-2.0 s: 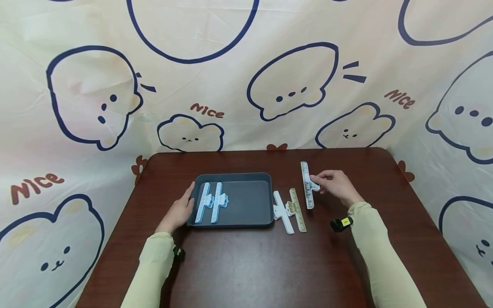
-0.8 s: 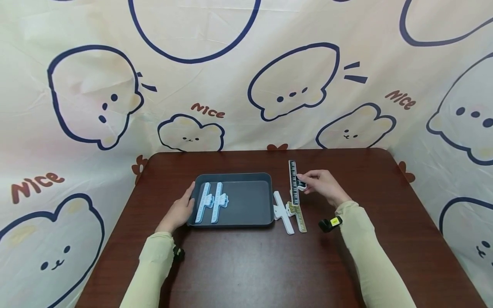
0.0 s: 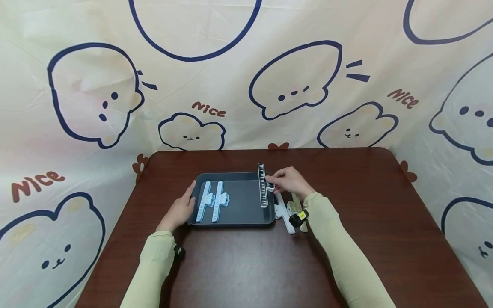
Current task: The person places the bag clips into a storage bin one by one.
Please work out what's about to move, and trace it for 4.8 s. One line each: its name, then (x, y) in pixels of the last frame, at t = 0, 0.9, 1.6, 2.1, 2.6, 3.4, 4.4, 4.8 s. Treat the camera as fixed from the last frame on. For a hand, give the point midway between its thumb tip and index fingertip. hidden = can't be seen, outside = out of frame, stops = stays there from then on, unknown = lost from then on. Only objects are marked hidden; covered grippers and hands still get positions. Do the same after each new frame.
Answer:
black piano-pattern bag clip: (263, 185) (250, 188) (241, 194) (237, 196) (235, 198) stops
right hand: (262, 180) (249, 184) (240, 189) (236, 192) (234, 194) (233, 195) (247, 183) (269, 191)

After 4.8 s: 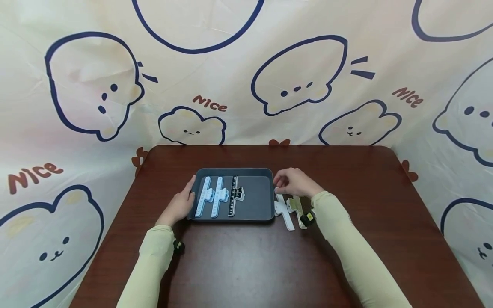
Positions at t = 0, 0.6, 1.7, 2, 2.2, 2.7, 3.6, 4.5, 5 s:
yellow bag clip: (298, 208) (299, 209) (292, 200) (292, 194) (292, 193) (295, 194) (299, 188) (299, 184) (300, 184)
right hand: (270, 188) (284, 207) (288, 194) (289, 190) (290, 189) (291, 188) (298, 182) stops

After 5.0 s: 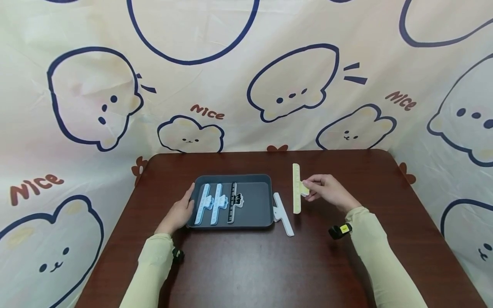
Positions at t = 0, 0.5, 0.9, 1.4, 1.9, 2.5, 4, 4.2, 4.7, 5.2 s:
yellow bag clip: (297, 188) (294, 187) (285, 187) (269, 187) (259, 189) (251, 191) (247, 201) stops
right hand: (297, 185) (294, 184) (286, 184) (269, 184) (260, 185) (251, 187) (247, 197) stops

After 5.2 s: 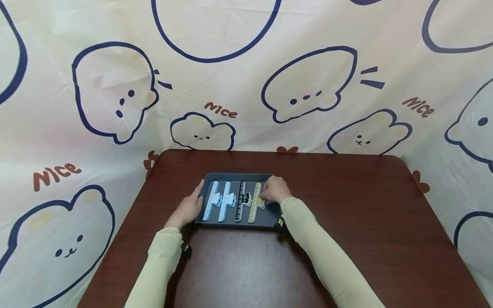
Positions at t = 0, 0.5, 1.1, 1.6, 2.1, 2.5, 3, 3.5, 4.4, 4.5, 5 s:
red and white bag clip: (290, 215) (290, 215) (290, 215) (290, 215) (291, 215) (292, 205) (293, 205) (295, 206) (297, 207) (297, 206) (296, 197)
right hand: (256, 198) (255, 196) (271, 183) (277, 207) (280, 218) (283, 205) (287, 203) (291, 204) (289, 199) (290, 197) (293, 190)

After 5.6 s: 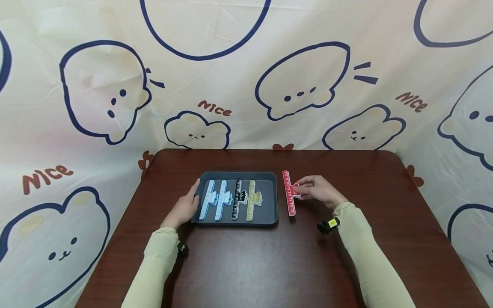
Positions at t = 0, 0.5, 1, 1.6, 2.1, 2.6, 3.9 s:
red and white bag clip: (290, 192) (286, 192) (282, 193) (273, 192) (268, 192) (267, 194) (271, 200)
right hand: (290, 188) (286, 188) (282, 188) (272, 187) (268, 188) (266, 189) unknown

